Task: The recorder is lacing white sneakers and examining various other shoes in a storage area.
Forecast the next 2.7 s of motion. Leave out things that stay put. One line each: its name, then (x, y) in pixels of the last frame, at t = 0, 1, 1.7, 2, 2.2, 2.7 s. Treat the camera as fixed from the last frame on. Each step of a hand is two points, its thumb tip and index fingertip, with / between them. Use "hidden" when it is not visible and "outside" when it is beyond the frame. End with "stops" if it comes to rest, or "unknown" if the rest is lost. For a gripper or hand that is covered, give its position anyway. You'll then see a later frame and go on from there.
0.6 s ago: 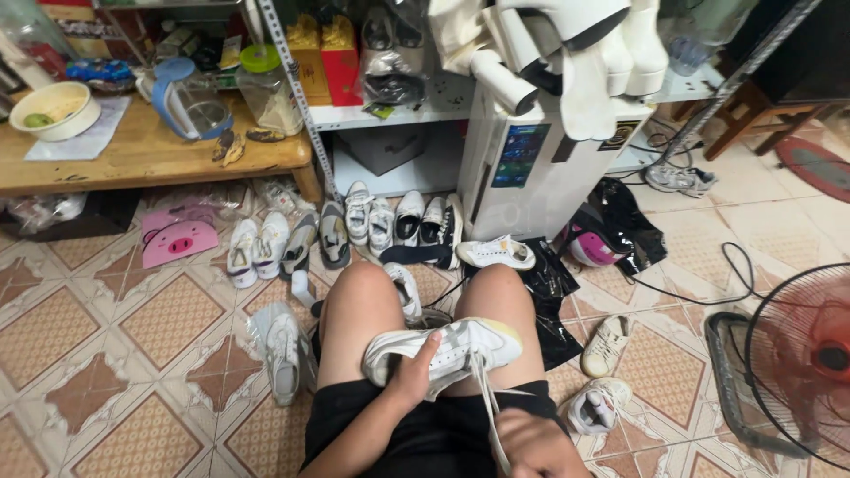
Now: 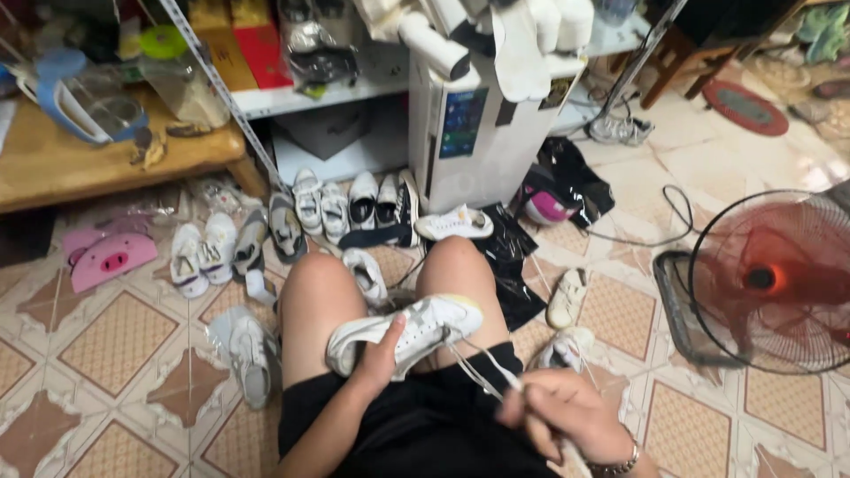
white sneaker with grey stripes: (406, 336) (415, 349) (245, 292) (211, 312) (270, 314) (333, 350)
white shoelace: (502, 377) (461, 368) (686, 374) (694, 360) (644, 344) (468, 329)
left hand: (400, 322)/(417, 324) (407, 335)/(425, 341) (194, 324)/(222, 293) (141, 360)/(174, 317) (212, 322)/(246, 297) (301, 353)/(317, 339)
right hand: (532, 405)/(520, 426) (464, 361)/(477, 367) (700, 387)/(698, 389) (698, 361)/(702, 357) (672, 318)/(653, 315) (455, 335)/(470, 320)

